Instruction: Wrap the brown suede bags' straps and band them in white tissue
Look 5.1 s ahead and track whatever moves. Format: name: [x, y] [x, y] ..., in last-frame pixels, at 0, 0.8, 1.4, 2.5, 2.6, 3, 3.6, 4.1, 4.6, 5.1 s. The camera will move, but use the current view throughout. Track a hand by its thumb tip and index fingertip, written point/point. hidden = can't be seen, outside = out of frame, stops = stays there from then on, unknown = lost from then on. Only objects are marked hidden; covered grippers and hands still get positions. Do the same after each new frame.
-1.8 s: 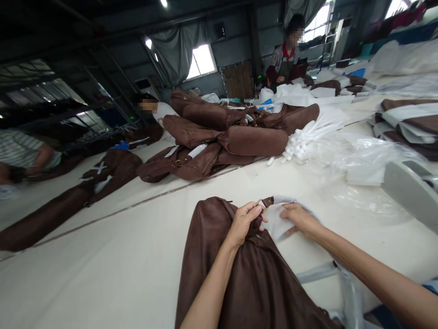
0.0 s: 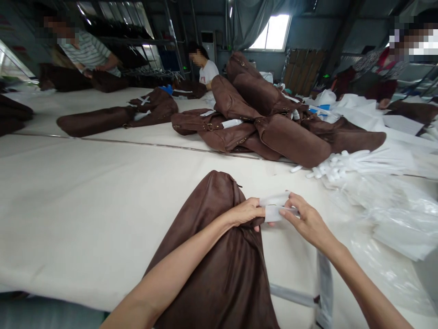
brown suede shoulder bag: [214, 260] [214, 257] [210, 257] [215, 249] [216, 249] [218, 243] [241, 206] [239, 196] [236, 204] [218, 247]
small white tissue sheet: [275, 207] [277, 207] [276, 203] [278, 214] [276, 213] [281, 213] [287, 211] [283, 210] [282, 209] [282, 213]
piece of clear tape: hidden hidden hidden hidden hidden hidden hidden outside outside [295, 228]
left hand: [278, 216]/[277, 221] [277, 212]/[278, 218] [278, 213]/[280, 218] [273, 203]/[273, 214] [277, 210]/[271, 215] [279, 215]/[269, 215] [290, 217]/[276, 214] [286, 218]/[277, 210] [286, 215]/[277, 213] [283, 215]/[277, 217]
right hand: [283, 211]/[288, 215] [277, 194]/[281, 204] [286, 217]/[282, 210] [287, 215]/[275, 221] [288, 215]/[277, 223] [374, 241]/[362, 231] outside outside outside [301, 226]/[299, 238]

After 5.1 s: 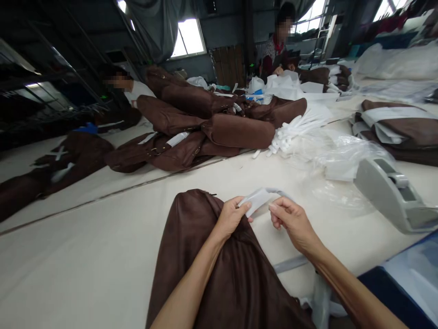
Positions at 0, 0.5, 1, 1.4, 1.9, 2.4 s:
brown suede shoulder bag: [209, 270] [211, 257] [217, 251] [219, 249] [214, 250] [214, 260]
piece of clear tape: [268, 208] [253, 205] hidden hidden hidden hidden
left hand: [255, 203]/[254, 207] [250, 203]/[251, 207] [248, 203]/[252, 206] [252, 203]/[254, 204] [254, 204]/[248, 197] [256, 203]/[248, 196]
right hand: [270, 205]/[275, 215] [255, 203]/[259, 213] [254, 203]/[253, 207] [252, 202]/[254, 203] [256, 200]/[252, 205] [255, 196]/[255, 208]

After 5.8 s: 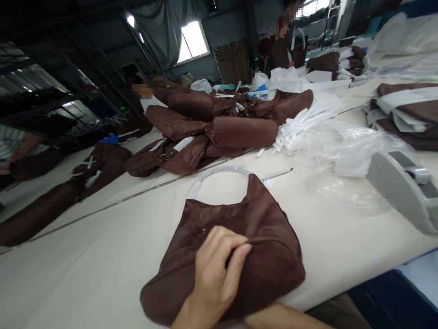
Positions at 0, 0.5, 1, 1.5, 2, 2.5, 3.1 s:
brown suede shoulder bag: [229, 251] [234, 260] [234, 243] [236, 242] [237, 249] [236, 245] [234, 250]
left hand: [243, 250]/[248, 250] [241, 199]/[246, 202] [263, 174]/[264, 172] [257, 183]/[260, 186] [249, 185]/[257, 182] [247, 179]/[254, 176] [234, 193]/[236, 194]

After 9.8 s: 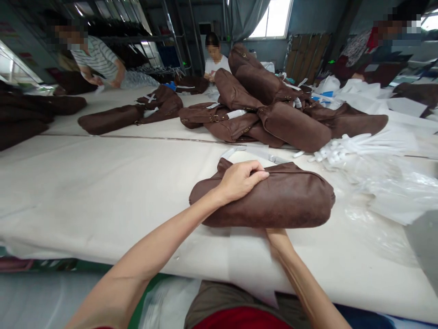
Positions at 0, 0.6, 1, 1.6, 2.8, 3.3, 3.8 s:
brown suede shoulder bag: [264, 196] [259, 204] [266, 202] [268, 202] [264, 201] [248, 200] [247, 205]
left hand: [267, 176]/[263, 182] [242, 239]/[252, 199] [240, 223]/[245, 204] [249, 214]/[251, 207] [236, 211]/[233, 210] [256, 226]/[273, 212] [221, 204]/[224, 186]

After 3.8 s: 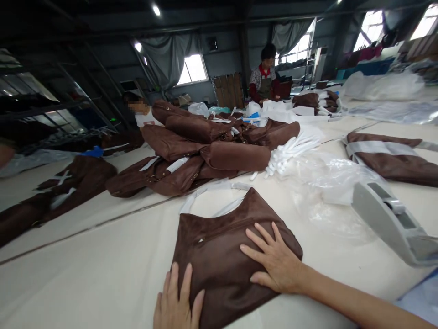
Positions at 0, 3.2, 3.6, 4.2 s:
left hand: [194, 296]/[187, 272] outside outside unknown

